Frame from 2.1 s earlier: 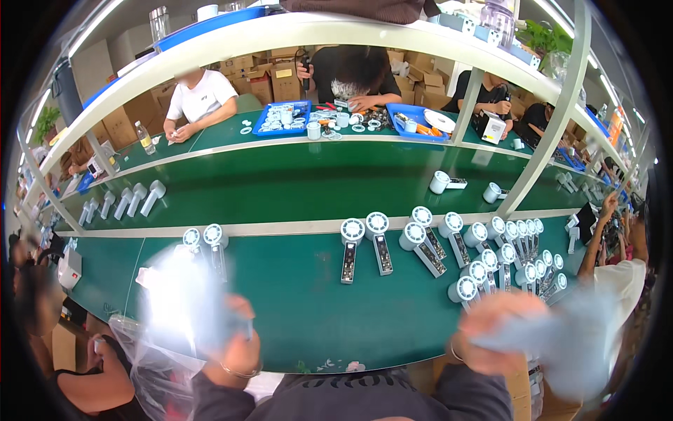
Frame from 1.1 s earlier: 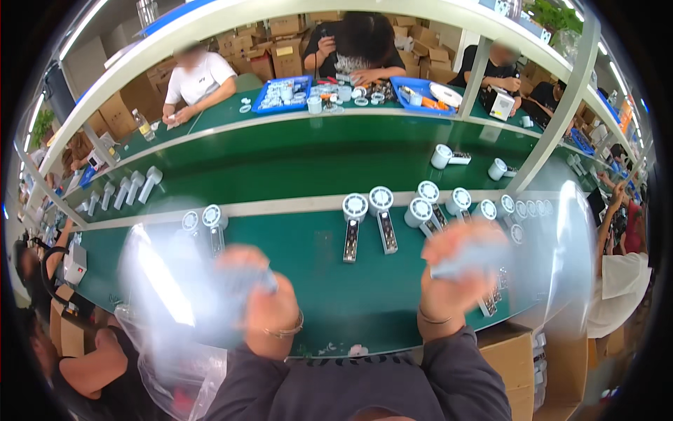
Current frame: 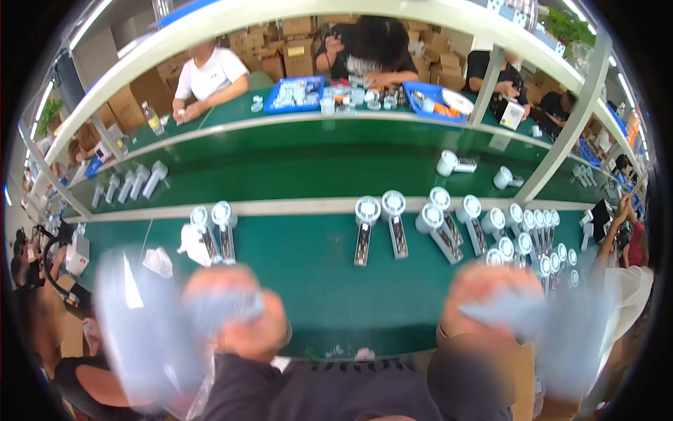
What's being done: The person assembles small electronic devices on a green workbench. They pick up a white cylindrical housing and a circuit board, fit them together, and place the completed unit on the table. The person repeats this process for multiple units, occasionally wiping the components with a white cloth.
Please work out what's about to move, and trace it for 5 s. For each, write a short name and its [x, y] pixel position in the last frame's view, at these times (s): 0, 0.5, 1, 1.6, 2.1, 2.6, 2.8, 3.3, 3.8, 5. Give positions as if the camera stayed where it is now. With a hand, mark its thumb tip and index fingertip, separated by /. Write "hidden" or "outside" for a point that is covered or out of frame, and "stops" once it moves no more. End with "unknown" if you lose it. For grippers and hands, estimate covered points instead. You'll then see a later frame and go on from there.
light blue handheld fan: [168, 321] [295, 185] [295, 156] [302, 129] [291, 143] stops
light blue handheld fan: [552, 321] [413, 173] [389, 148] [368, 129] [363, 139] stops
light blue handheld fan: [365, 226] [365, 226] [365, 226] [365, 226] [365, 226] [347, 210] [329, 227] [278, 305] [170, 316] [366, 243]
light blue handheld fan: [395, 220] [395, 220] [395, 220] [395, 220] [395, 220] [389, 210] [385, 216] [388, 305] [557, 369] [530, 290]
left hand: [218, 305]/[224, 297] [290, 213]/[279, 188] [296, 179]/[291, 162] [308, 143]/[302, 145] [351, 221]/[338, 217] [355, 221]/[348, 219] [329, 240]/[323, 230] [268, 324]/[267, 303] [218, 330]/[193, 279] [392, 262]/[399, 254]
right hand: [502, 284]/[482, 236] [420, 197]/[401, 194] [397, 168]/[384, 176] [364, 141]/[372, 147] [390, 174]/[405, 180] [385, 231]/[395, 225] [385, 242]/[396, 233] [402, 326]/[402, 302] [522, 380]/[552, 333] [526, 299]/[518, 293]

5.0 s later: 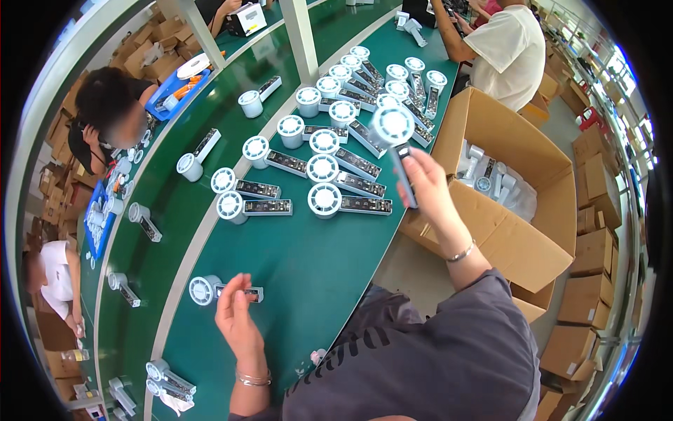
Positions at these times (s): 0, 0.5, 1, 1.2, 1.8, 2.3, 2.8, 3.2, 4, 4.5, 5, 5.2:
light blue handheld fan: [221, 292] [221, 292] [221, 292] [221, 292] [227, 283] [236, 276] [270, 296] [269, 282] [222, 376] [208, 288] [118, 290] [108, 279]
light blue handheld fan: [399, 144] [394, 133] [387, 133] [384, 140] stops
light blue handheld fan: [168, 376] [168, 376] [168, 376] [168, 376] [161, 371] [170, 358] [232, 399] [226, 401] outside [194, 383] outside [134, 412]
left hand: [242, 290]/[242, 274] [209, 314]/[208, 305] [166, 278]/[164, 272] [161, 257]/[156, 253] [171, 368]/[164, 374] [183, 367]/[179, 372] [242, 417]/[227, 403] [244, 420]/[232, 405] outside [217, 397]/[198, 390] outside outside
right hand: [398, 165]/[387, 164] [402, 139]/[395, 140] [409, 132]/[410, 121] [325, 191]/[312, 176] [244, 297]/[242, 268] [259, 287]/[258, 270] [296, 315]/[277, 289] [300, 307]/[294, 287] [257, 360]/[225, 290] [257, 305]/[266, 294] [199, 308]/[180, 288] [173, 288]/[167, 279]

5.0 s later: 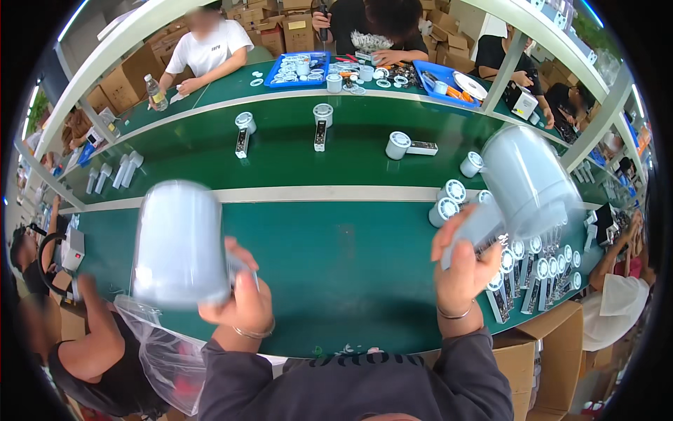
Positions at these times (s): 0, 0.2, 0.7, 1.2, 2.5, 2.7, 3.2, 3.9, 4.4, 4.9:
light blue handheld fan: [505, 205] [458, 174] [391, 156] [339, 188] [293, 173] [306, 142] [310, 127] [270, 141] stops
light blue handheld fan: [195, 258] [190, 221] [199, 230] [276, 185] [265, 167] [261, 145] [255, 133] [223, 148] stops
light blue handheld fan: [198, 221] [198, 221] [198, 221] [198, 221] [198, 221] [198, 221] [198, 221] [195, 222] [336, 227] [415, 285]
light blue handheld fan: [408, 146] [408, 146] [408, 146] [408, 146] [408, 146] [408, 146] [408, 146] [357, 154] [377, 213] [377, 213]
left hand: [217, 283]/[198, 264] [215, 265]/[200, 250] [245, 240]/[219, 219] [270, 197]/[275, 185] [275, 178]/[274, 168] [271, 153]/[268, 148] [263, 141]/[254, 147] [212, 235]/[200, 241] [332, 265]/[320, 240] [349, 213]/[324, 183]
right hand: [476, 266]/[480, 243] [445, 226]/[448, 216] [391, 198]/[389, 184] [360, 216]/[352, 209] [346, 167]/[340, 179] [327, 143]/[326, 154] [323, 130]/[331, 133] [372, 173]/[381, 167] [333, 256]/[335, 244] [395, 310]/[395, 290]

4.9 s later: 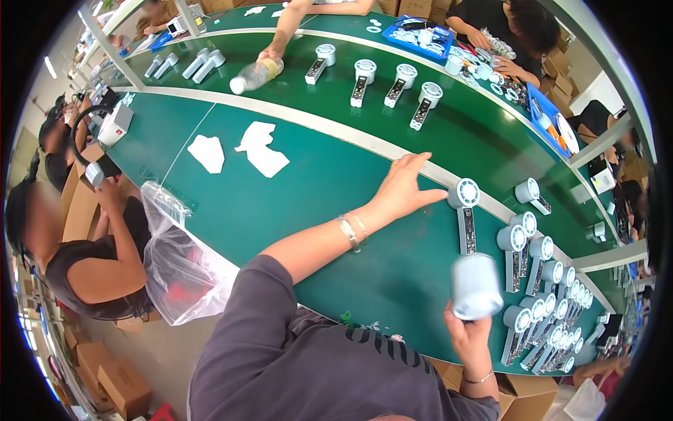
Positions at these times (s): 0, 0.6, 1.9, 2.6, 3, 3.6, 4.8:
light blue handheld fan: [474, 295] [483, 278] [456, 247] [589, 339] [572, 372] [599, 366] [455, 105]
light blue handheld fan: [465, 210] [453, 203] [388, 192] stops
left hand: [443, 197]/[431, 157] [457, 204]/[460, 174] [387, 193]/[395, 162] [388, 194]/[396, 163] [388, 193]/[397, 163] [391, 193]/[399, 162] [386, 193]/[394, 162]
right hand: [443, 308]/[452, 290] [464, 321]/[477, 292] [455, 286]/[470, 255] [558, 321]/[557, 303] [538, 325]/[545, 294] [563, 370]/[599, 313] [444, 110]/[432, 122]

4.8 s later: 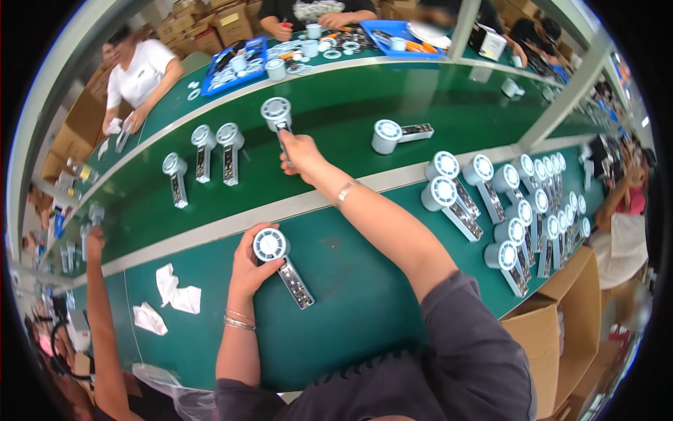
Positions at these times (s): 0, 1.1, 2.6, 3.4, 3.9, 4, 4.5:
light blue handheld fan: [280, 124] [290, 136] stops
light blue handheld fan: [281, 263] [301, 247] [308, 230] [312, 231] stops
light blue handheld fan: [397, 135] [392, 141] [357, 223] [367, 222] [375, 221] stops
left hand: [283, 261]/[270, 225] [316, 262]/[298, 260] [316, 239]/[317, 229] [324, 238]/[321, 230] stops
right hand: [282, 129]/[282, 148] [406, 135]/[403, 134] [362, 227]/[358, 214] [367, 227]/[365, 210] [374, 229]/[371, 206] stops

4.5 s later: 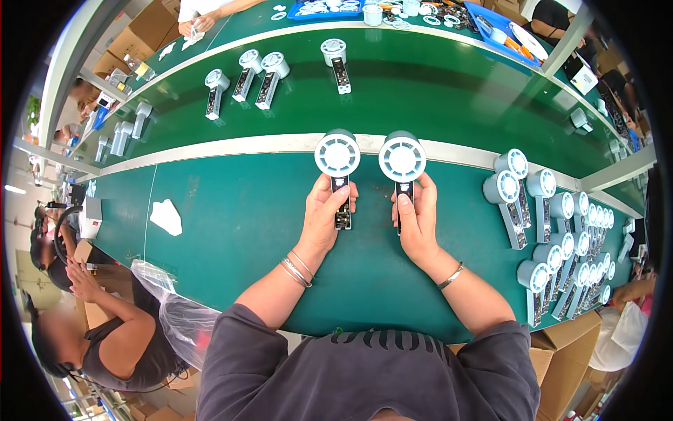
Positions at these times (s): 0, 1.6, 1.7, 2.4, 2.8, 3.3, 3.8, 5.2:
light blue handheld fan: [339, 175] [347, 174] [346, 174] [351, 172] [353, 172] [353, 171] [356, 170] [300, 161]
light blue handheld fan: [403, 177] [409, 175] [409, 176] [410, 174] [412, 174] [412, 171] [415, 170] [341, 151]
right hand: [403, 197]/[412, 170] [407, 193]/[414, 172] [408, 193]/[415, 171] [409, 192]/[415, 172] [413, 191]/[416, 171] [411, 187]/[416, 171] [415, 184]/[420, 168] [518, 186]/[522, 185]

